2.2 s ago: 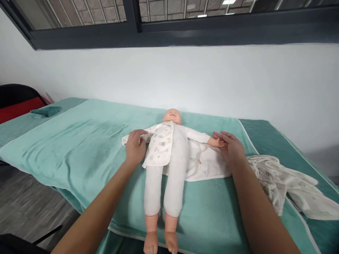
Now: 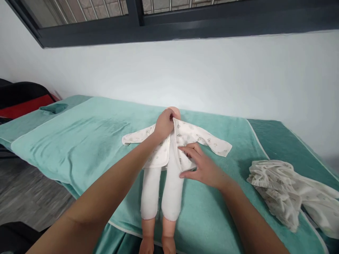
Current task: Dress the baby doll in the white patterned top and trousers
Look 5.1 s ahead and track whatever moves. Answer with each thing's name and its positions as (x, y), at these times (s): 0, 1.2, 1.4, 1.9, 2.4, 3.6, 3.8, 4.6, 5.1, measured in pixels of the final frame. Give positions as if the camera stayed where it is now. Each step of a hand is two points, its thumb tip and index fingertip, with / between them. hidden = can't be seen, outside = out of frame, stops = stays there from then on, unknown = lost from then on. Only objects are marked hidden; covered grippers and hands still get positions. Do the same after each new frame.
white patterned baby top: (179, 143) (173, 146) (174, 146) (171, 147) (171, 145) (168, 143) (169, 142) (173, 149) (173, 148)
left hand: (173, 120)/(175, 118) (168, 121)/(172, 117) (171, 128)/(174, 123) (149, 169)/(149, 158) (149, 167)/(150, 157) (144, 164)/(148, 162) (143, 167)/(146, 168) (122, 139)/(122, 129) (127, 136)/(128, 135)
right hand: (180, 174)/(178, 150) (195, 169)/(201, 178) (195, 161)/(198, 167) (189, 159)/(191, 164) (195, 180)/(191, 169) (174, 167)/(165, 151) (171, 172)/(162, 159) (224, 141)/(224, 139) (229, 139)/(231, 136)

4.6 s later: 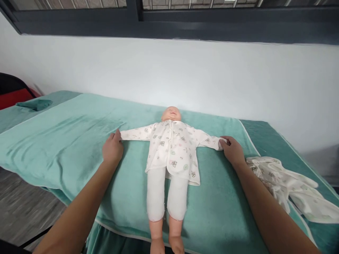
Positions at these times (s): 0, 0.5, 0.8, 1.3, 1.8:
left hand: (119, 139)/(118, 129) (125, 136)/(125, 135) (120, 134)/(123, 131) (118, 132)/(119, 130) (124, 146)/(128, 140)
right hand: (221, 140)/(220, 138) (226, 138)/(227, 135) (202, 141)/(202, 133) (204, 142)/(203, 136) (199, 145)/(198, 148)

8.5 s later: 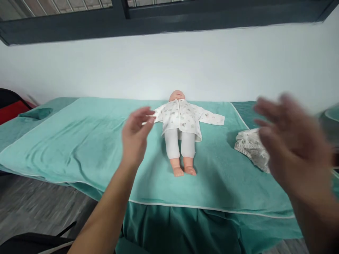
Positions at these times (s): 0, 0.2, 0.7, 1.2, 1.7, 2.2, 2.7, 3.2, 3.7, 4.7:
white patterned baby trousers: (252, 147) (252, 147) (252, 147) (252, 147) (252, 147) (245, 153) (182, 119) (167, 134) (155, 152) hidden
left hand: (152, 122)/(146, 110) (164, 135)/(162, 125) (166, 135)/(166, 137) (161, 124)/(162, 128) (160, 128)/(158, 122) (165, 133)/(169, 125) (165, 115)/(167, 104) (146, 102)/(156, 72) (160, 104)/(164, 101) (180, 135)/(168, 146)

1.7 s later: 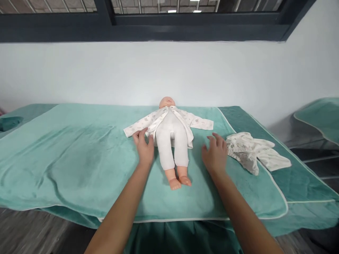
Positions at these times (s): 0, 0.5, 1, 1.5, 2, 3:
white patterned baby trousers: (254, 151) (233, 158) (172, 133) (161, 150) (157, 162) (141, 208)
left hand: (150, 136)/(148, 129) (156, 141)/(160, 133) (154, 127)/(156, 115) (133, 114)/(142, 85) (149, 116)/(152, 112) (171, 153)/(158, 162)
right hand: (207, 144)/(207, 137) (219, 146)/(221, 148) (181, 108)/(181, 87) (176, 105)/(167, 100) (158, 107)/(174, 114) (168, 112)/(169, 123)

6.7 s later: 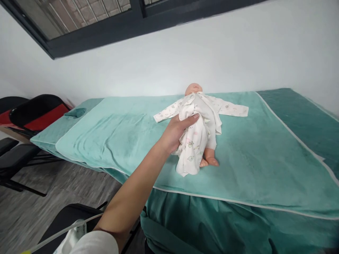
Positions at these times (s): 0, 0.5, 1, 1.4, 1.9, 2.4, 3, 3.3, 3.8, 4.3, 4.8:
white patterned baby trousers: (192, 138) (188, 141) (192, 138) (200, 141) (206, 144) (210, 164) (212, 164) (207, 159) (208, 148) (215, 146) (203, 139)
baby doll: (208, 127) (208, 127) (208, 127) (208, 127) (208, 127) (208, 127) (208, 127) (208, 127) (209, 112) (209, 110) (202, 115)
left hand: (201, 113)/(201, 112) (195, 116)/(196, 115) (207, 112)/(206, 110) (212, 129)/(212, 128) (209, 126)/(211, 124) (216, 145)/(216, 144) (216, 150)/(214, 151) (220, 145)/(220, 145) (212, 132)/(212, 130) (215, 127)/(215, 121) (199, 116)/(201, 113)

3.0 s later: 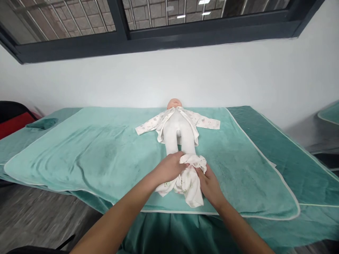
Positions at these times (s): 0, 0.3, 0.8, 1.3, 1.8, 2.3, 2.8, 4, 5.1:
white patterned baby trousers: (187, 178) (183, 172) (184, 161) (188, 160) (181, 152) (180, 154) (178, 155) (180, 150) (181, 146)
baby doll: (179, 134) (179, 134) (179, 130) (179, 127) (179, 129) stops
left hand: (190, 163)/(189, 164) (192, 159)/(194, 158) (186, 146)/(186, 144) (188, 141)/(189, 136) (177, 130)/(179, 126) (173, 135)/(172, 132) (170, 135)/(167, 137) (177, 133)/(174, 131) (178, 138)/(175, 132)
right hand: (195, 163)/(193, 160) (194, 156)/(195, 156) (195, 147)/(191, 146) unknown

